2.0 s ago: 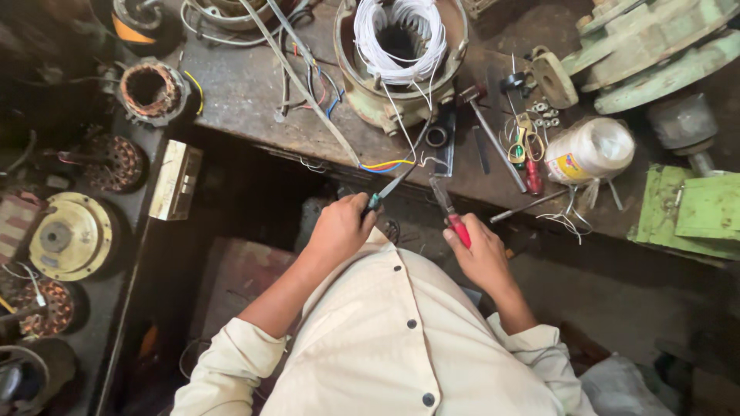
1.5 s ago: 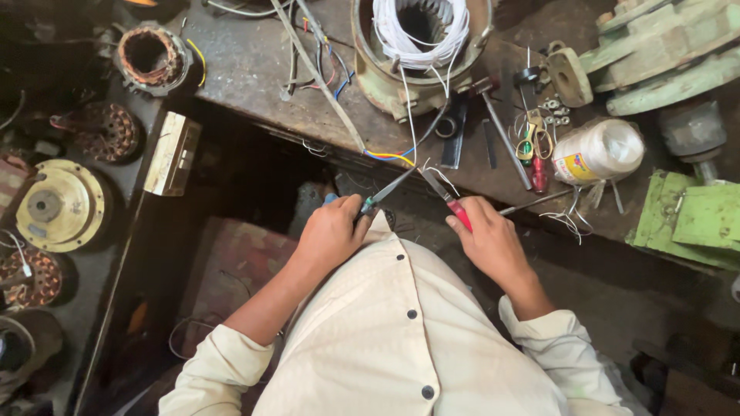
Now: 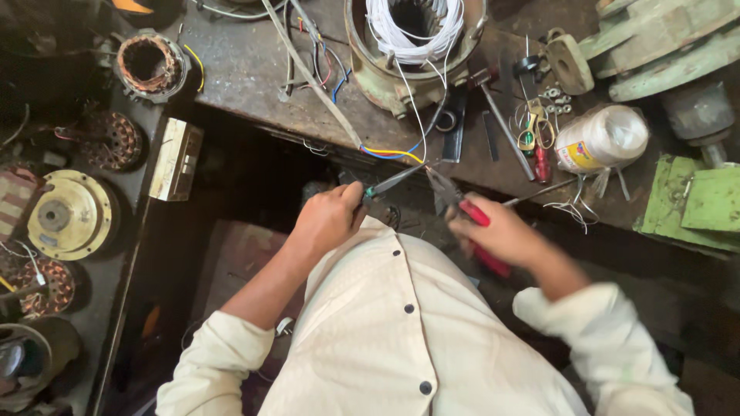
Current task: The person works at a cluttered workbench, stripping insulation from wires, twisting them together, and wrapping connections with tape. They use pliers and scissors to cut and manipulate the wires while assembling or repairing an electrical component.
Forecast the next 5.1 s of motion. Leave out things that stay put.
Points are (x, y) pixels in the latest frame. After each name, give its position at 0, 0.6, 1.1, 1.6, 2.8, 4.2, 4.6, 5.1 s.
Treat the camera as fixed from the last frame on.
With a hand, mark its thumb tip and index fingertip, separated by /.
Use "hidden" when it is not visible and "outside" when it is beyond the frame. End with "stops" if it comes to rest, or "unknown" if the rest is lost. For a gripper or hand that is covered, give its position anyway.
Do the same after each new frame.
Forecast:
teal-handled long-nose pliers: (375, 191) (375, 194) (375, 194) (379, 193) (429, 195) (383, 186) (434, 207) (470, 208)
red-handled pliers: (467, 215) (467, 207) (464, 218) (499, 213) (497, 150) stops
grey cable with yellow, red and blue wires: (327, 103) (329, 100) (334, 99) (352, 96) (323, 94) (333, 99) (325, 93) (339, 100)
white motor lead wire: (414, 111) (413, 112) (415, 110) (431, 111) (380, 113) (381, 116) (379, 115) (400, 109)
left hand: (365, 211)/(355, 202) (365, 212)/(353, 203) (366, 212)/(354, 203) (369, 210)/(359, 203) (377, 184)/(374, 181) (364, 188)/(361, 189) (356, 174)/(360, 171) (320, 166)/(321, 162)
right hand: (455, 227)/(465, 199) (468, 226)/(472, 211) (460, 227)/(467, 224) (495, 215)/(496, 215) (423, 205)/(422, 177) (371, 194)/(386, 184) (429, 214)/(434, 195) (463, 215)/(470, 207)

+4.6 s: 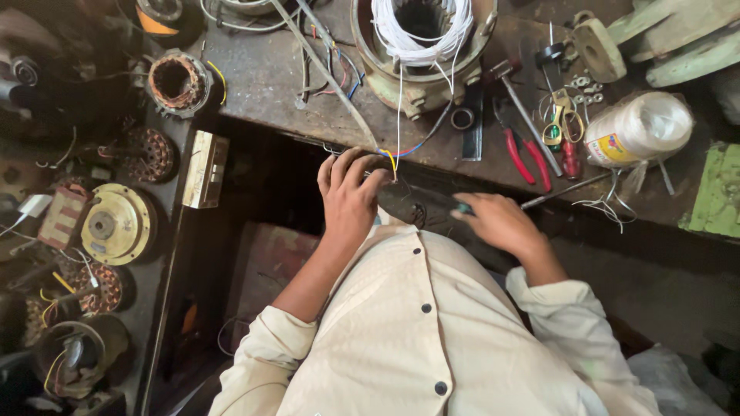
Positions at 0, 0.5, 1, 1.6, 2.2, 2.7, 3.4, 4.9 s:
teal-handled long-nose pliers: (459, 206) (497, 205) (427, 185) (382, 198) (386, 193) (388, 186) (388, 190) (286, 88)
red-handled pliers: (519, 146) (519, 146) (519, 146) (523, 154) (466, 208) (478, 218) (477, 205) (493, 159)
grey cable with yellow, red and blue wires: (346, 101) (359, 106) (359, 106) (359, 106) (349, 106) (350, 105) (348, 105) (328, 80)
white motor lead wire: (399, 119) (420, 112) (420, 112) (420, 112) (417, 113) (434, 107) (426, 106) (401, 97)
left hand: (380, 179)/(383, 176) (344, 171)/(345, 167) (438, 208)/(439, 190) (389, 208)/(371, 212) (390, 204)/(372, 204) (392, 197)/(373, 196) (394, 197)/(371, 201) (412, 152)/(410, 122)
right hand: (455, 214)/(459, 194) (490, 212)/(497, 204) (496, 175)/(493, 155) (524, 148)/(519, 155) (465, 225)/(475, 222) (476, 214)/(471, 229) (472, 222)/(482, 210) (449, 123)/(448, 115)

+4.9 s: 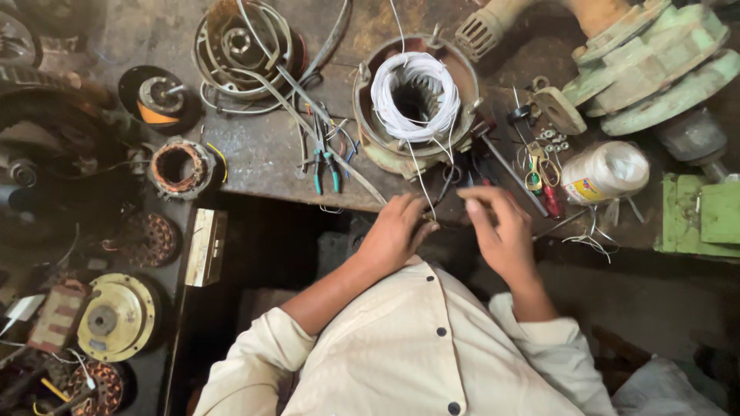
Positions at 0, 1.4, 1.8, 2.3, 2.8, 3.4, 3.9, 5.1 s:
small black tape roll with brown core: (451, 174) (451, 174) (451, 174) (451, 174) (463, 169) (412, 195) (415, 215) (402, 184)
grey cable with yellow, red and blue wires: (349, 170) (356, 201) (350, 194) (335, 184) (322, 174) (310, 182) (307, 182) (310, 176)
white motor lead wire: (421, 179) (437, 172) (439, 180) (435, 179) (431, 178) (433, 171) stops
left hand: (436, 225)/(430, 198) (437, 215)/(436, 215) (423, 204)/(422, 207) (423, 225)/(417, 208) (392, 222)/(387, 215) (398, 219)/(388, 195) (394, 218)/(396, 204) (404, 209)/(392, 204)
right hand: (470, 199)/(465, 191) (461, 163)/(447, 144) (456, 156)/(451, 145) (461, 190)/(462, 174) (460, 178)/(460, 167) (416, 215)/(420, 205) (424, 233)/(425, 220) (422, 209)/(430, 193)

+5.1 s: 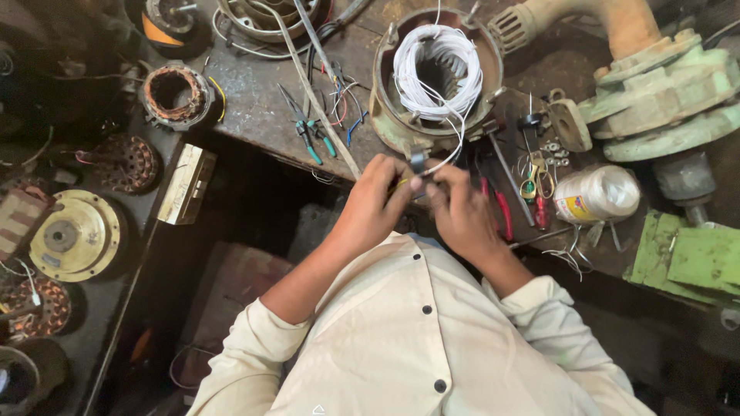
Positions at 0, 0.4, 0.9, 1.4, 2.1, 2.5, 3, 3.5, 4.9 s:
small black tape roll with brown core: (419, 162) (429, 170) (460, 155) hidden hidden hidden hidden (463, 175) (452, 172)
grey cable with yellow, red and blue wires: (330, 129) (342, 120) (378, 99) (369, 96) (379, 89) (376, 92) (384, 87) (391, 101) (351, 131)
white motor lead wire: (456, 150) (468, 144) (480, 137) (457, 147) (458, 149) (457, 146) (458, 139) (462, 134) (428, 133)
left hand: (417, 184)/(405, 177) (418, 198)/(411, 191) (405, 164)/(399, 165) (391, 165)/(383, 164) (403, 163)/(394, 163) (402, 163)/(396, 160) (417, 176)/(417, 168) (414, 175)/(414, 165) (450, 200)/(446, 210)
right hand: (432, 191)/(444, 176) (441, 186)/(448, 168) (454, 170)/(463, 158) (429, 176)/(441, 162) (421, 184)/(428, 177) (415, 189)/(420, 180) (442, 224)/(430, 206) (466, 175)/(472, 165) (475, 205)/(480, 194)

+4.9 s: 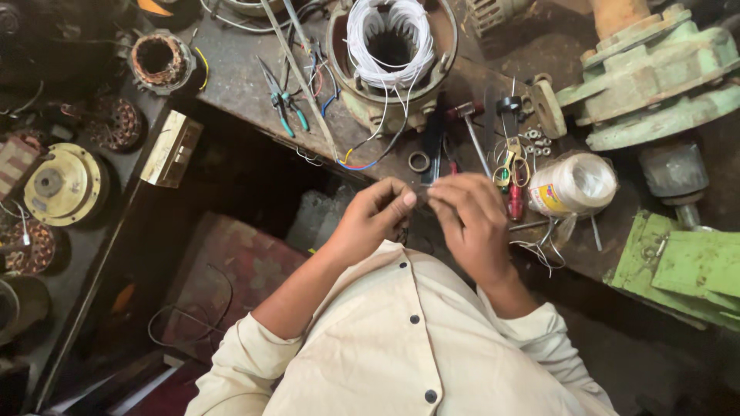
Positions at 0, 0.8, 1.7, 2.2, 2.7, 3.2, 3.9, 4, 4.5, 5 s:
black electrical tape roll: (421, 194) (412, 213) (396, 223) (402, 206) (408, 201) (433, 185) (404, 181) (393, 174) (388, 175) (373, 139)
grey cable with yellow, red and blue wires: (314, 110) (314, 110) (314, 110) (314, 110) (314, 110) (314, 110) (288, 80) (284, 78) stops
white motor lead wire: (380, 122) (380, 122) (380, 122) (380, 122) (380, 122) (380, 122) (388, 93) (388, 93) (387, 93) (371, 81)
left hand: (413, 195)/(411, 205) (411, 213)/(413, 214) (409, 226)/(406, 215) (405, 215)/(401, 212) (411, 215)/(407, 206) (391, 233)/(387, 222) (353, 155)/(354, 143) (354, 146)/(351, 131) (354, 150)/(359, 134) (353, 154)/(357, 143)
right hand: (433, 203)/(436, 191) (424, 215)/(424, 206) (486, 190)/(481, 186) (418, 214)/(419, 202) (427, 214)/(423, 202) (478, 159)/(482, 150) (398, 157)/(396, 149) (387, 151)/(384, 144) (376, 151)/(374, 147) (366, 153)/(359, 145)

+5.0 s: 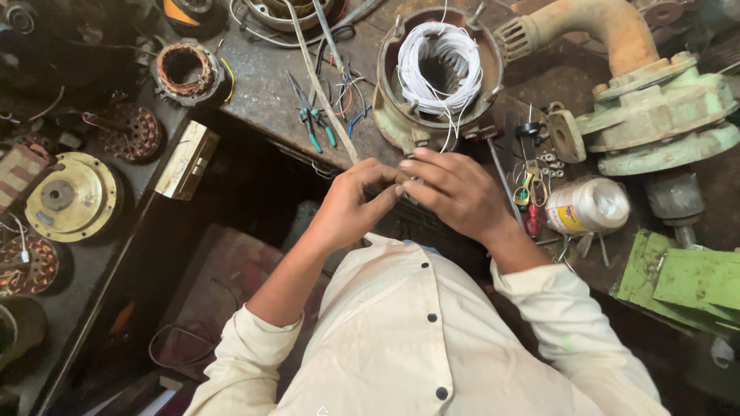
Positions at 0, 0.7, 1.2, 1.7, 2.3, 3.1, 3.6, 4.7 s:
black electrical tape roll: (415, 175) (398, 121) (434, 178) (410, 141) (412, 208) (424, 182) (417, 141) (424, 184)
white motor lead wire: (449, 134) (446, 119) (445, 136) (441, 117) (450, 141) (452, 139) (448, 118) (451, 131)
left hand: (401, 192)/(404, 181) (409, 201)/(406, 178) (400, 193)/(410, 184) (407, 196)/(412, 174) (403, 188)/(407, 179) (412, 187)/(422, 182) (414, 195)/(424, 173) (412, 191)/(417, 179)
right hand: (414, 192)/(412, 185) (409, 153)/(414, 145) (423, 185)/(421, 182) (416, 153)/(420, 146) (423, 184)/(421, 193) (425, 188)/(422, 187) (422, 156)/(425, 145) (429, 183)/(427, 172)

